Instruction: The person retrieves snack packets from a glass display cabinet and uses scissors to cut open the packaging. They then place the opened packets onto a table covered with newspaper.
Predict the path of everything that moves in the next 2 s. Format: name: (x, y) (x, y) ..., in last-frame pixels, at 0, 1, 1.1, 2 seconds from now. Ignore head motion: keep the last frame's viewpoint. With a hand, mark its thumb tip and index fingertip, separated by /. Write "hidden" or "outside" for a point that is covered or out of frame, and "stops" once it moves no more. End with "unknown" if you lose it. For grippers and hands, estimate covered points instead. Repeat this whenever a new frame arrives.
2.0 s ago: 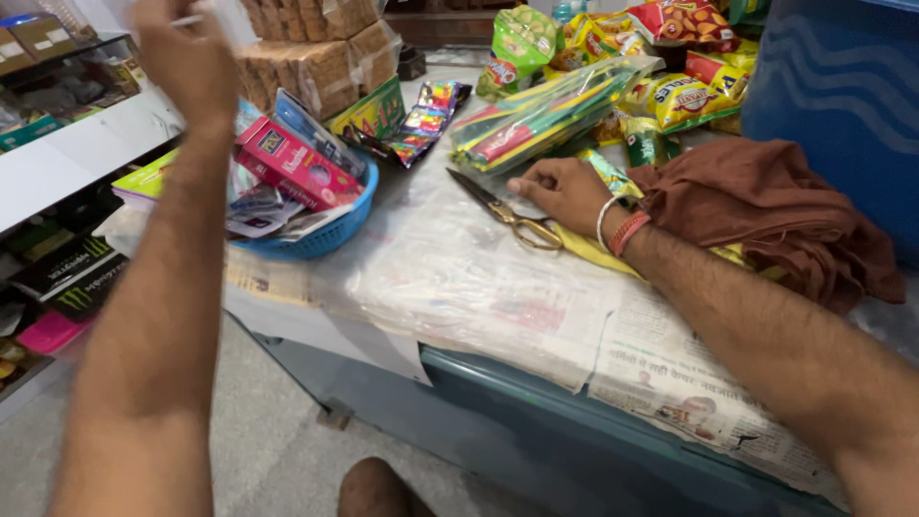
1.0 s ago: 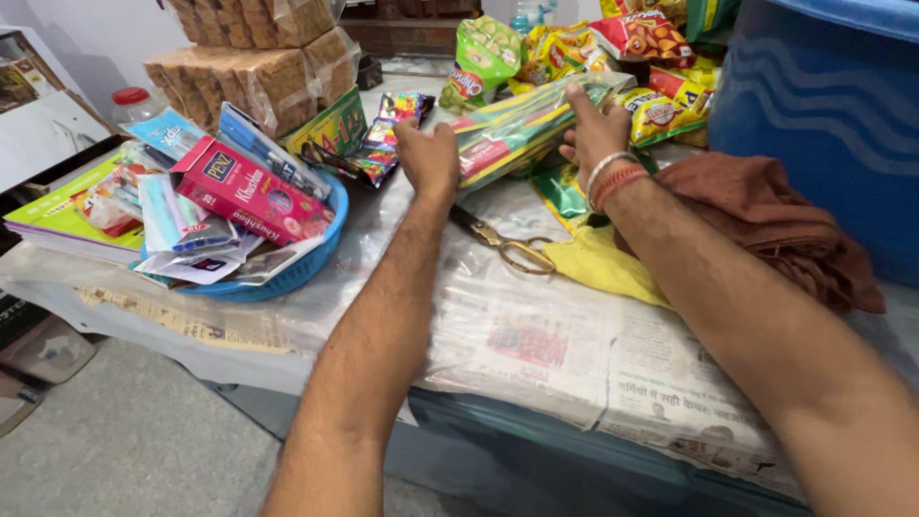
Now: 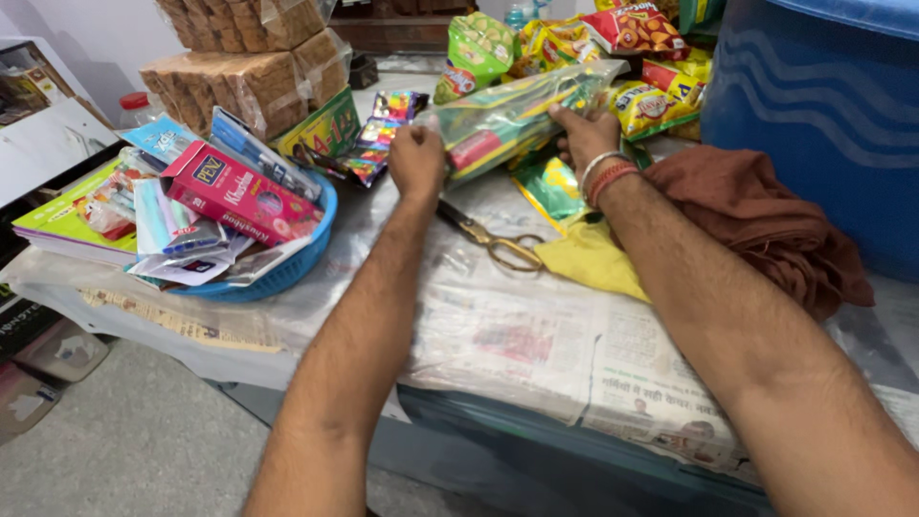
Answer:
clear plastic bag: (517, 118) (516, 117) (518, 117) (534, 97)
bundle of long green and yellow packets: (511, 125) (512, 125) (514, 124) (529, 103)
left hand: (430, 126)/(426, 136) (439, 116)/(423, 123) (441, 116)/(427, 119) (466, 106)/(437, 86)
right hand: (554, 108)/(560, 113) (561, 91)/(579, 91) (560, 92)/(590, 83) (622, 50)/(600, 70)

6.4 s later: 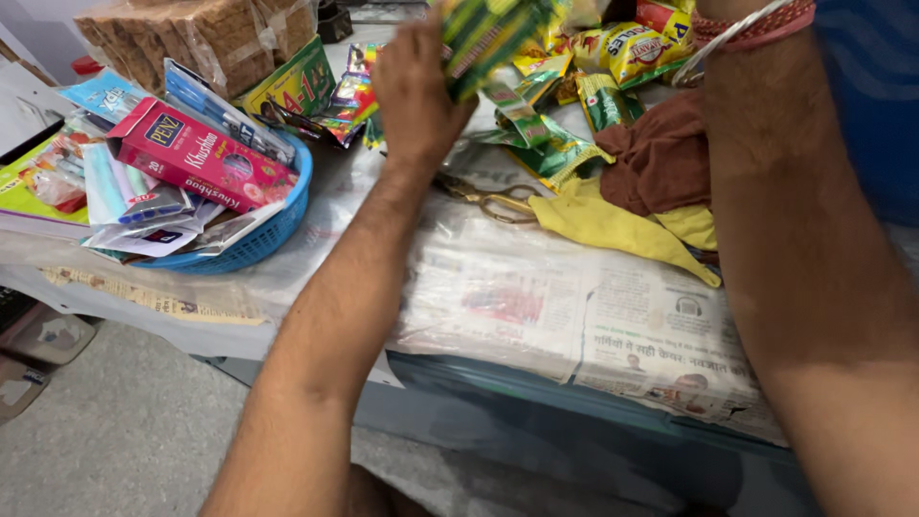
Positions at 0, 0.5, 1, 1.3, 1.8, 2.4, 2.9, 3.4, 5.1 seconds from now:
clear plastic bag: hidden hidden (467, 7) (505, 70) (520, 100) (500, 105) (490, 109) (494, 114) (477, 49)
bundle of long green and yellow packets: (488, 39) (502, 91) stops
left hand: (468, 89)/(436, 7) (498, 97)/(444, 8) (337, 16)/(408, 13) (391, 18)/outside (465, 72)/(463, 21) (408, 26)/outside (396, 15)/(405, 20) (388, 13)/(401, 16) (358, 2)/(368, 23)

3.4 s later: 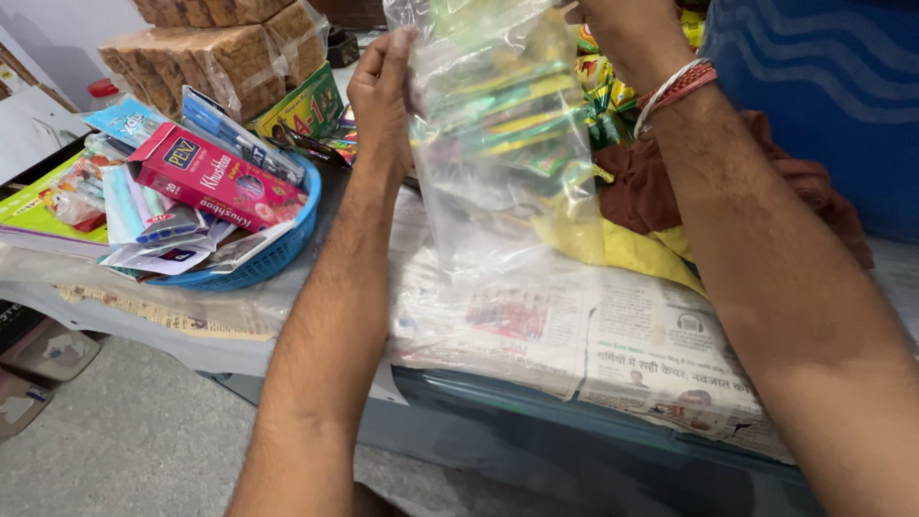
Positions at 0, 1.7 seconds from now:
clear plastic bag: (500, 132) (484, 70)
left hand: (401, 36)/(412, 39) (373, 26)/(381, 45)
right hand: outside outside/(595, 0)

